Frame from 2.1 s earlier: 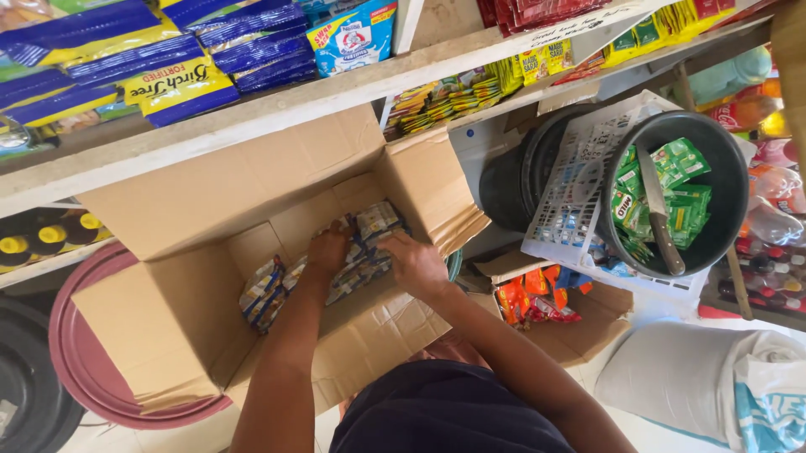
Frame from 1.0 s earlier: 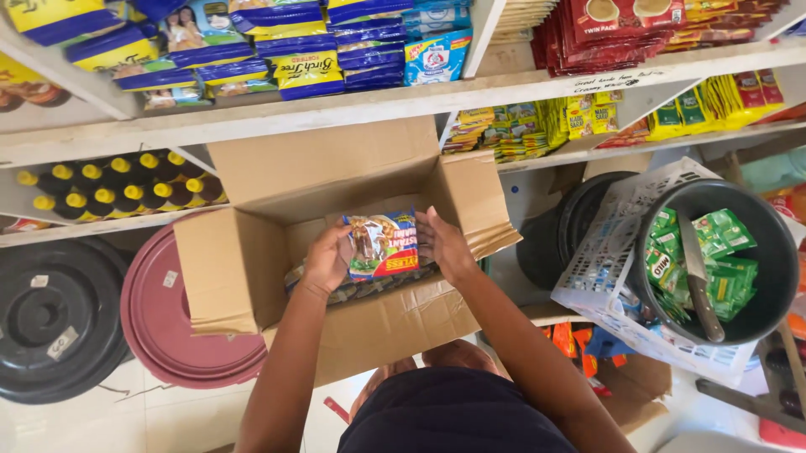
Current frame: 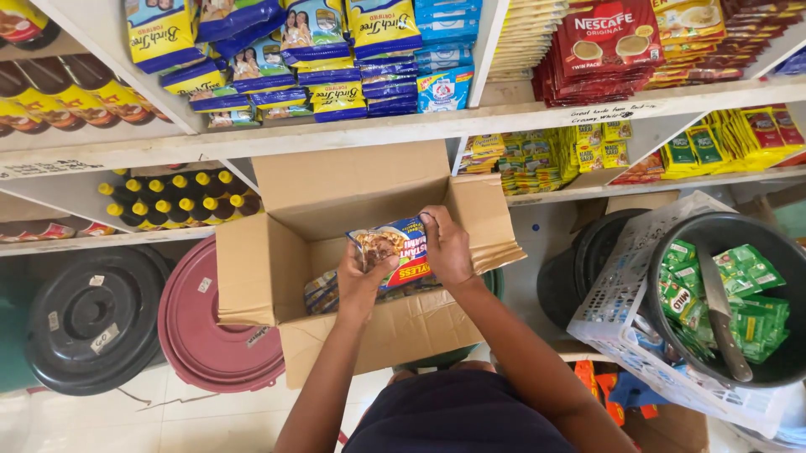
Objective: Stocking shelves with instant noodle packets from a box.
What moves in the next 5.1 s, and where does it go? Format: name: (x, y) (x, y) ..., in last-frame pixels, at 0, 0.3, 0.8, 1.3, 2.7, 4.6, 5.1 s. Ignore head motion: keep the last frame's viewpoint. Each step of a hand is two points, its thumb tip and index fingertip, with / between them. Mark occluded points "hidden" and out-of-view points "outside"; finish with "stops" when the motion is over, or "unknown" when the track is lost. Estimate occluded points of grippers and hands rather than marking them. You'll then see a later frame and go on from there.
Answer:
blue instant noodle packet: (392, 253) (393, 247) (404, 236) (400, 231) (393, 185) hidden hidden
left hand: (396, 260)/(377, 235) (384, 251)/(373, 229) (380, 227)/(381, 212) (371, 224)/(368, 194) (348, 176)/(359, 155) unknown
right hand: (425, 216)/(424, 213) (449, 207)/(448, 186) (447, 244)/(424, 231) (444, 241)/(428, 226) (421, 227)/(434, 185) unknown

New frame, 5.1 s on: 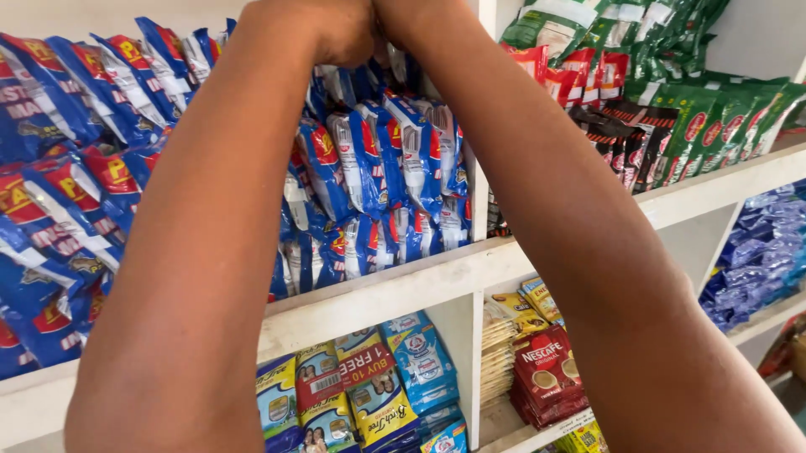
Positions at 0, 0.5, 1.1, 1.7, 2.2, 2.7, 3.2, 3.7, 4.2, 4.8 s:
blue instant noodle packet: hidden (357, 45) (319, 62) (319, 62) hidden hidden hidden hidden hidden hidden
left hand: (358, 54)/(369, 42) (327, 57)/(363, 23) (281, 48)/(271, 39) (217, 45)/(215, 46) (293, 396)/(285, 342) outside outside outside outside outside

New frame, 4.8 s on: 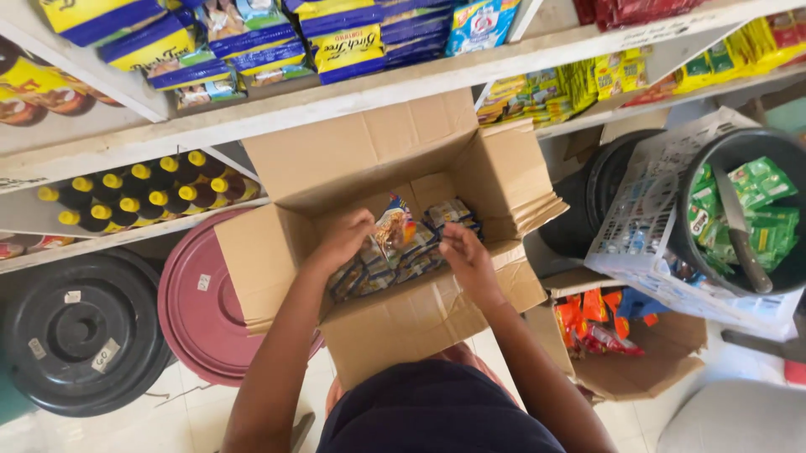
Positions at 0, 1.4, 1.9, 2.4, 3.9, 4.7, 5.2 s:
blue instant noodle packet: (392, 229) (362, 229) (310, 249) (77, 42) hidden hidden hidden
left hand: (372, 226)/(371, 230) (333, 242)/(310, 182) (290, 212)/(312, 177) outside unknown
right hand: (441, 249)/(443, 231) (417, 197)/(413, 199) (382, 261)/(344, 237) (257, 154)/(245, 64) unknown

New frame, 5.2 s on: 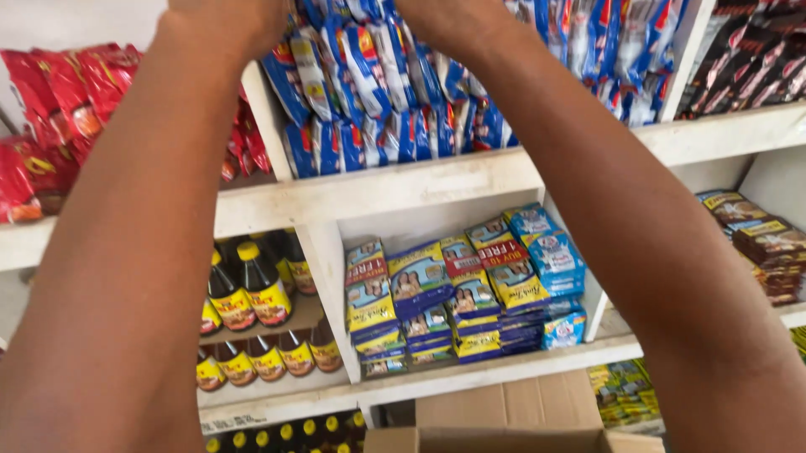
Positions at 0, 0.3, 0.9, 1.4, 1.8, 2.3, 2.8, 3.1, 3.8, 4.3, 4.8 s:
blue instant noodle packet: hidden hidden hidden hidden outside (482, 450) (513, 437) (515, 425) (533, 421) (512, 422) (490, 343)

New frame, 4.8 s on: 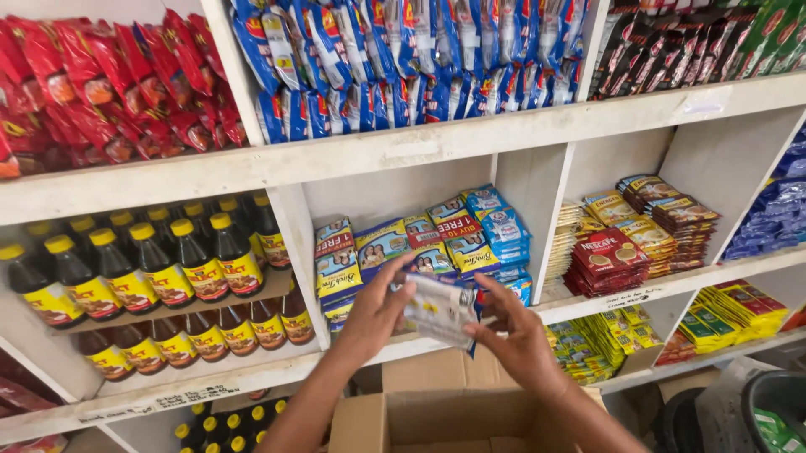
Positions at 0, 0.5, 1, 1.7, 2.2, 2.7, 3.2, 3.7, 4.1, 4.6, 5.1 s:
blue instant noodle packet: (441, 310) (365, 62) outside outside outside (279, 1) hidden hidden hidden hidden hidden
left hand: (415, 288)/(413, 256) outside outside outside outside outside unknown
right hand: (468, 330)/(480, 277) (394, 92)/(416, 11) outside outside outside (307, 7)/outside (429, 7)/(436, 2) (506, 220)/(499, 204) (515, 392)/(504, 379) outside outside

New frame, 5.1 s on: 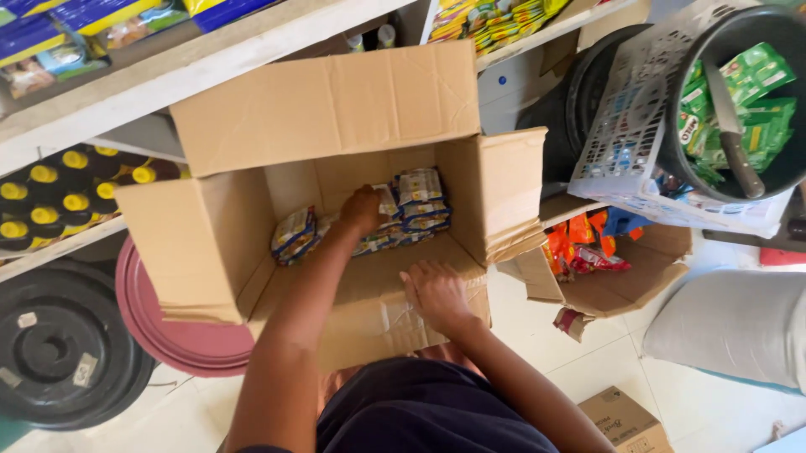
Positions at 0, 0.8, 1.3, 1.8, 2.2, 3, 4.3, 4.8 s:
blue instant noodle packet: hidden (423, 184) (377, 208) (335, 264) (295, 275) (235, 282) hidden hidden
left hand: (386, 219)/(382, 194) (424, 185)/(420, 174) (352, 197)/(363, 198) (290, 261)/(311, 248) (281, 297)/(273, 265) (184, 300)/(203, 272) unknown
right hand: (405, 275)/(415, 280) (403, 280)/(412, 283) (408, 276)/(410, 271) (388, 229)/(369, 222) (336, 223)/(338, 224) (276, 268)/(273, 252) unknown

